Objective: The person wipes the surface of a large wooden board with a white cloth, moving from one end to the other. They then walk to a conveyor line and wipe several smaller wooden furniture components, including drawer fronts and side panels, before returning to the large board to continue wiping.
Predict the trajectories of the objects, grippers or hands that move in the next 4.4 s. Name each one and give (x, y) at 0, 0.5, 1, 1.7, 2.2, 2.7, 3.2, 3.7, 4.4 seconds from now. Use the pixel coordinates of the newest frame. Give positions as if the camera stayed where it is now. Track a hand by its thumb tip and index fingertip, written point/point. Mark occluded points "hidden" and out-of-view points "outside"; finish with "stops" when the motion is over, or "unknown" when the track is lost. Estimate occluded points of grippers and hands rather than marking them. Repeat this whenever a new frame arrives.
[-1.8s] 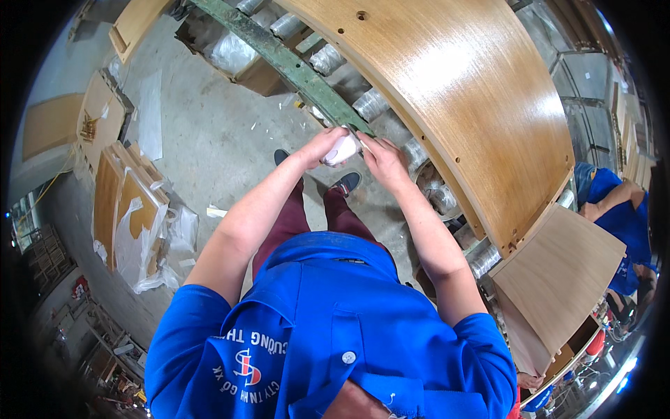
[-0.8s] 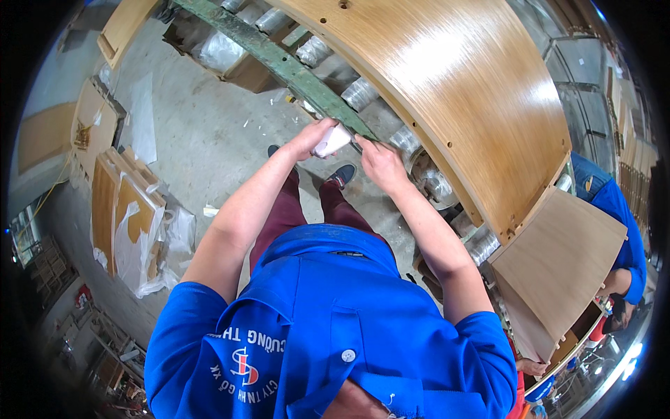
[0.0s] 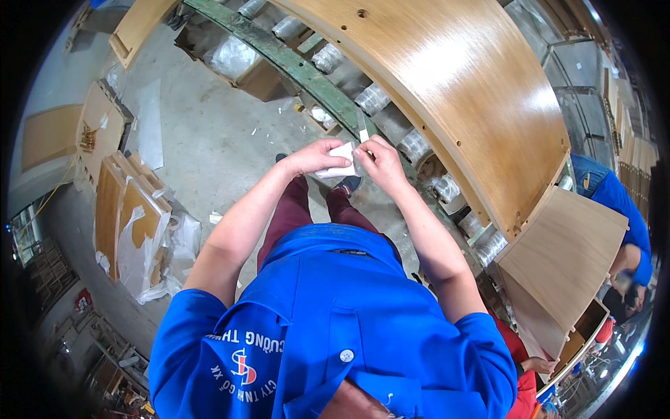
small white plastic pouch: (338, 162) (342, 147) (339, 140) (337, 142) (336, 142) (332, 148) (281, 171) (408, 181) (550, 218)
small knife with pale handle: (362, 130) (391, 159) (379, 151) (362, 139) (362, 140) (382, 176) (364, 158) hidden hidden
left hand: (350, 163)/(351, 159) (356, 137)/(351, 145) (358, 127)/(355, 131) (353, 130)/(350, 132) (353, 130)/(350, 132) (341, 144)/(339, 146) (284, 176)/(290, 165) (396, 203)/(418, 170) (483, 133)/(494, 125)
right hand: (358, 152)/(361, 151) (390, 172)/(389, 158) (382, 162)/(379, 140) (375, 156)/(365, 137) (376, 155)/(365, 138) (387, 191)/(385, 178) (371, 156)/(368, 153) (416, 191)/(409, 158) (552, 220)/(550, 213)

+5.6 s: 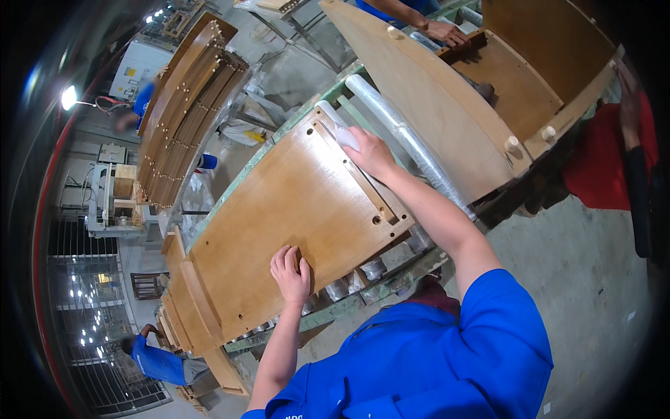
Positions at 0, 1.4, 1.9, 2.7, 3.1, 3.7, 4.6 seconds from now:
small white plastic pouch: (347, 138) (340, 100) (328, 99) (364, 138) (367, 142) (417, 198) (303, 298)
left hand: (303, 260)/(295, 249) (307, 258)/(298, 247) (307, 259)/(297, 248) (304, 257)/(296, 247) (305, 256)/(296, 246) (304, 254)/(296, 245) (293, 369)/(294, 366)
right hand: (346, 148)/(351, 132) (331, 106)/(340, 97) (321, 108)/(330, 96) (360, 149)/(367, 134) (365, 152)/(371, 138) (414, 209)/(418, 192) (313, 297)/(299, 301)

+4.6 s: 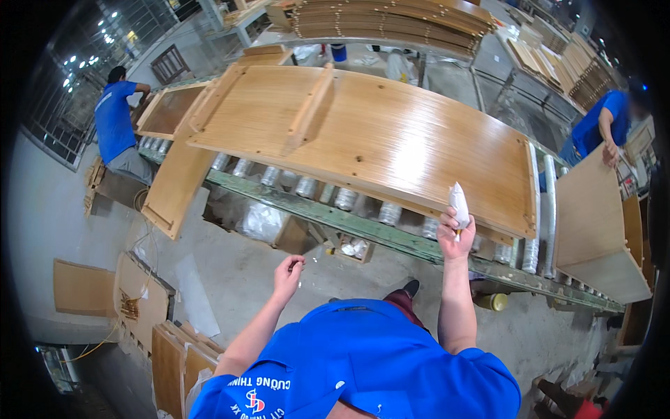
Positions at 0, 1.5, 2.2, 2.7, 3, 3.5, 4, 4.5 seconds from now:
small white plastic pouch: (459, 206) (327, 92) (312, 149) (350, 79) (345, 78) (340, 91) (324, 134) (319, 147)
left hand: (301, 261)/(305, 259) (270, 130)/(269, 120) (271, 134)/(271, 128) stops
right hand: (468, 214)/(454, 206) (321, 92)/(332, 87) (317, 144)/(317, 144) (342, 77)/(357, 74) (337, 76)/(349, 73) (332, 91)/(344, 87) (317, 136)/(328, 128) (314, 152)/(323, 142)

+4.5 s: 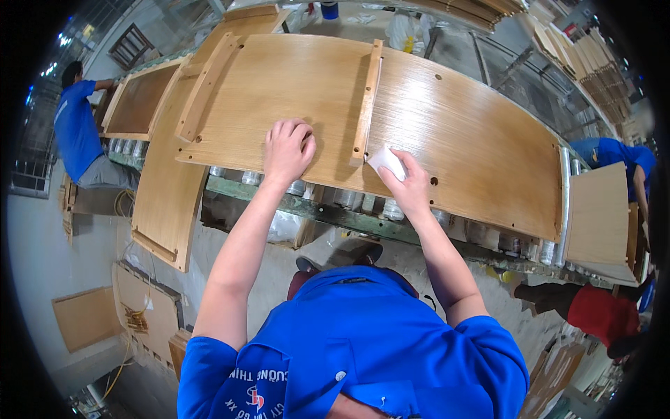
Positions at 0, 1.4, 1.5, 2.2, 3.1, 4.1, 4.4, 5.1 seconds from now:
small white plastic pouch: (386, 162) (177, 130) (177, 131) (195, 78) (217, 46) (234, 25) (185, 77) (220, 40)
left hand: (311, 138)/(309, 131) (292, 141)/(289, 132) (291, 141)/(288, 132) (294, 144)/(292, 134) (288, 146)/(288, 138) (290, 150)/(289, 141) (287, 147)/(287, 137) (287, 146)/(288, 136)
right hand: (381, 170)/(390, 154) (179, 136)/(175, 126) (178, 137)/(175, 127) (195, 87)/(196, 76) (215, 52)/(218, 42) (233, 31)/(236, 21) (181, 84)/(188, 73) (216, 43)/(220, 36)

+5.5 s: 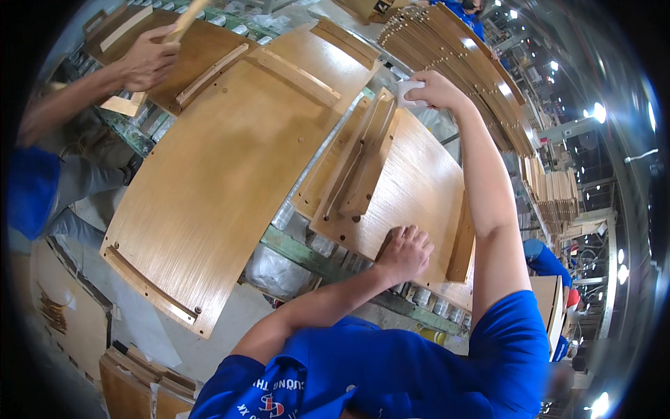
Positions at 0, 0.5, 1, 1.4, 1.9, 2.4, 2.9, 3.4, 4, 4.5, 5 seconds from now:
small white plastic pouch: (409, 93) (396, 221) (348, 224) (368, 236) (373, 244) (425, 281) (438, 293) (462, 304) (473, 312) (488, 320) (491, 321)
left hand: (426, 258)/(423, 249) (331, 292)/(335, 289) (253, 321)/(253, 317) (246, 316)/(243, 313) (251, 306)/(248, 305) (259, 300)/(257, 298) (275, 294)/(270, 290) (294, 299)/(288, 295) (325, 303)/(318, 298) (347, 310)/(340, 306) (361, 314)/(354, 310)
right hand: (407, 95)/(407, 89) (406, 224)/(399, 210) (339, 234)/(351, 209) (363, 245)/(370, 226) (367, 253)/(376, 233) (420, 287)/(429, 274) (433, 297)/(443, 286) (458, 307)/(466, 301) (471, 313)/(477, 309) (486, 320)/(490, 318) (489, 321)/(493, 319)

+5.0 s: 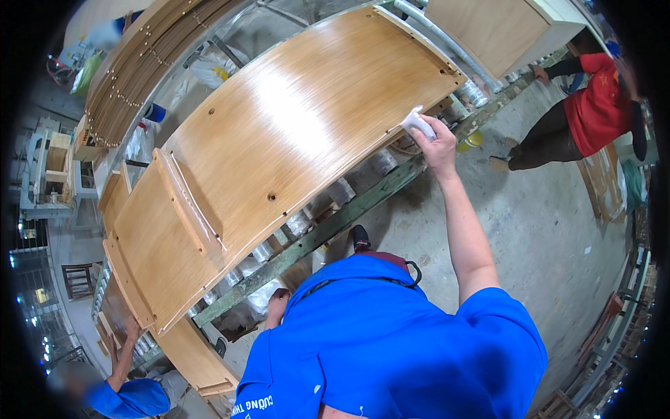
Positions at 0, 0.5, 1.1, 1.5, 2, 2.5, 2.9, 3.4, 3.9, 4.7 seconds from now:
small white plastic pouch: (418, 124) (463, 91) (469, 82) (495, 152) (563, 256) (595, 291) (602, 304) (605, 310) (632, 267) (638, 257)
left hand: (289, 290)/(289, 288) (295, 283)/(294, 281) (295, 282)/(295, 280) (317, 285)/(316, 285) (404, 295)/(399, 296) (532, 237)/(526, 234) (550, 227)/(545, 223) (613, 233)/(612, 231) (598, 207)/(595, 202) (621, 198)/(623, 194)
right hand: (414, 129)/(420, 116) (459, 90)/(466, 83) (466, 80)/(472, 76) (506, 153)/(489, 145) (568, 256)/(565, 249) (597, 292)/(600, 280) (603, 308)/(605, 297) (604, 316)/(607, 308) (633, 272)/(634, 264) (638, 261)/(639, 254)

